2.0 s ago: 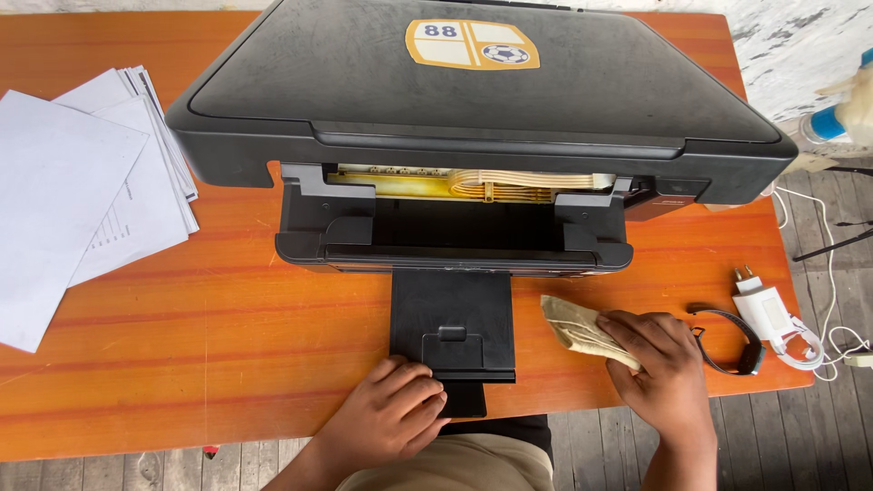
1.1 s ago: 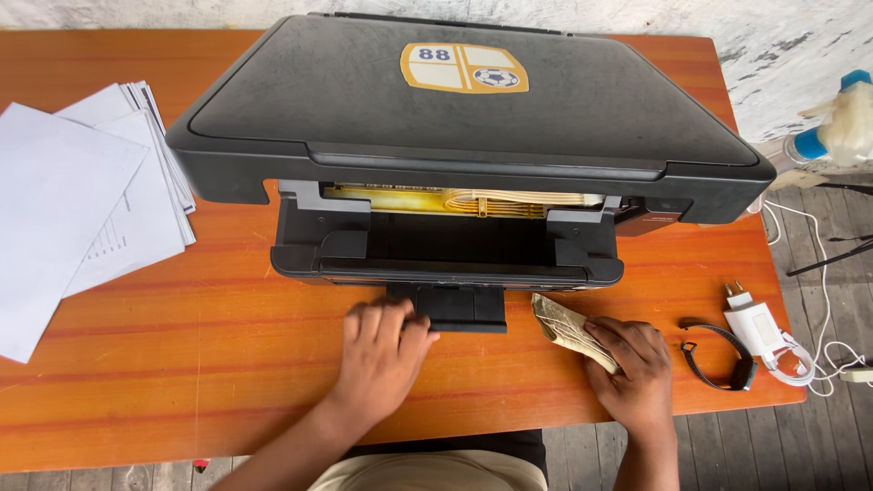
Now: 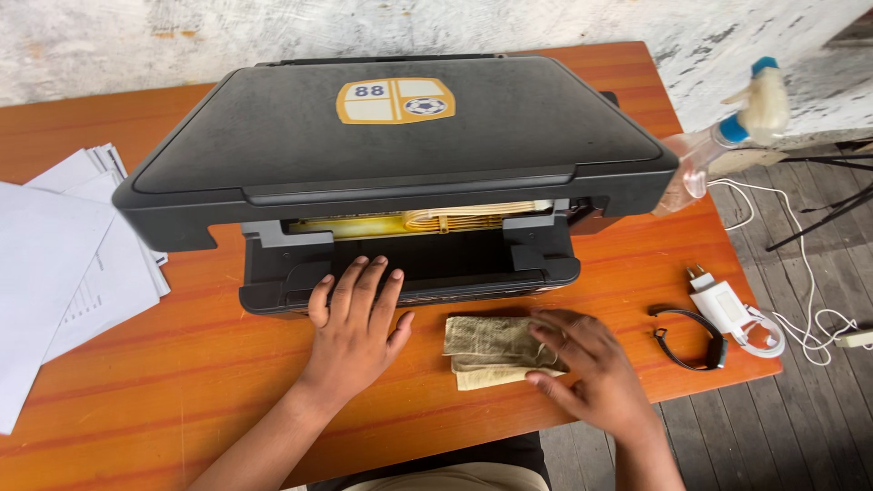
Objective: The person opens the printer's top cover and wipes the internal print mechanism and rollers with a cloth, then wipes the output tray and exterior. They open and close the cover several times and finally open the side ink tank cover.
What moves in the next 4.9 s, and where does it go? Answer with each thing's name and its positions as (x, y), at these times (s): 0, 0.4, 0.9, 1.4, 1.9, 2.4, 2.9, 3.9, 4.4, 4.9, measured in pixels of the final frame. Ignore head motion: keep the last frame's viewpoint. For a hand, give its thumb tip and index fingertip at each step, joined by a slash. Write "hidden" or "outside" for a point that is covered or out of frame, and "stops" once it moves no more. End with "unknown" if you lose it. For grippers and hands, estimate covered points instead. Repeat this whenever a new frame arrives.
black printer: (409, 215) (409, 215) (409, 215) (409, 215) (409, 215) (409, 215) (409, 215) (403, 204) (400, 203) (388, 197)
printer top cover with sticker: (398, 134) (398, 134) (395, 131) (409, 130) (389, 73) (396, 68) (402, 108) (398, 128) stops
ink tank unit: (595, 215) (595, 215) (595, 215) (595, 215) (595, 215) (595, 215) (595, 215) (607, 207) (618, 183) (593, 205)
left hand: (407, 316)/(394, 276) (216, 263)/(74, 221) (199, 269)/(108, 199) (163, 232)/(120, 146) (115, 152)/(69, 46) (106, 135)/(74, 21) (151, 214)/(126, 104) (440, 324)/(434, 289) (433, 291)/(437, 273) (389, 298)/(372, 278)
right hand: (526, 378)/(531, 329) (650, 252)/(687, 195) (581, 229)/(618, 174) (646, 201)/(664, 146) (692, 110)/(695, 55) (707, 98)/(703, 41) (673, 179)/(676, 110) (590, 208)/(639, 169) (580, 213)/(630, 181) (619, 240)/(615, 235)

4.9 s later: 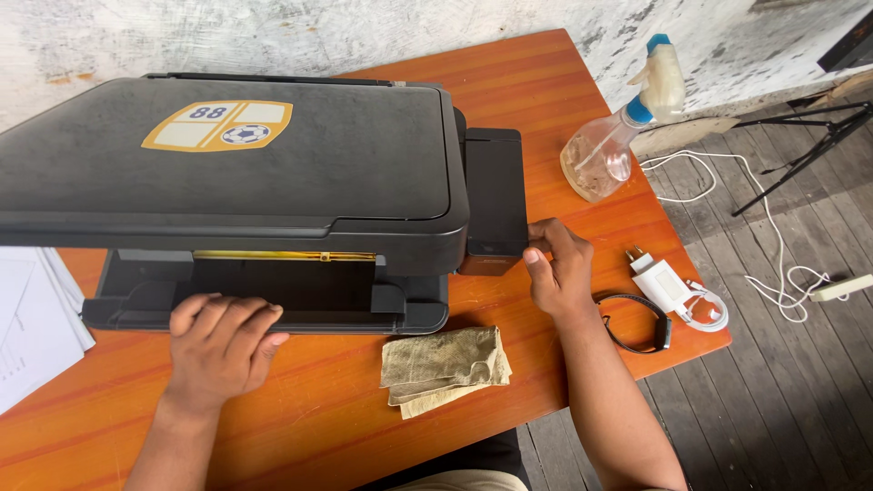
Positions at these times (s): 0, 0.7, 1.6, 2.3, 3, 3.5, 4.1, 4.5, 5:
black ink tank cover: (494, 188) (494, 188) (520, 175) (555, 202) (534, 206) stops
left hand: (286, 332)/(273, 312) (305, 337)/(292, 314) (461, 288)/(450, 273) (469, 291)/(460, 269) (465, 301)/(442, 289) (473, 338)/(457, 338) (215, 251)/(152, 192) (213, 255)/(158, 198) (207, 250)/(163, 198)
right hand: (526, 244)/(531, 238) (512, 210)/(530, 191) (526, 200)/(526, 217) (590, 213)/(564, 213) (555, 240)/(566, 218) (500, 273)/(518, 257) (513, 261)/(534, 257) (507, 267)/(530, 252) (503, 272)/(526, 250)

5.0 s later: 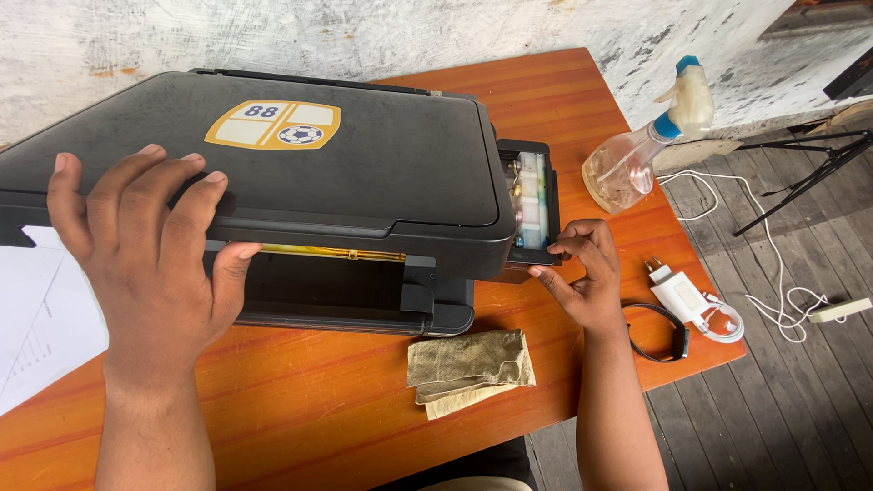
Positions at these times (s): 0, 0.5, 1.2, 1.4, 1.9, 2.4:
black printer: (300, 229) (300, 229) (286, 232) (284, 237) (284, 251) (285, 243)
ink tank unit: (528, 207) (528, 207) (528, 208) (529, 208) (535, 204) (548, 218)
black ink tank cover: (554, 205) (554, 205) (554, 205) (557, 212) (568, 207) (586, 224)
left hand: (260, 237)/(218, 187) (349, 340)/(349, 329) (502, 290)/(477, 277) (513, 272)/(491, 272) (527, 276)/(485, 282) (536, 292)/(488, 306)
right hand: (526, 271)/(550, 250) (524, 278)/(571, 193) (555, 141)/(536, 140) (539, 147)/(523, 154) (556, 139)/(538, 144) (576, 154)/(561, 154)

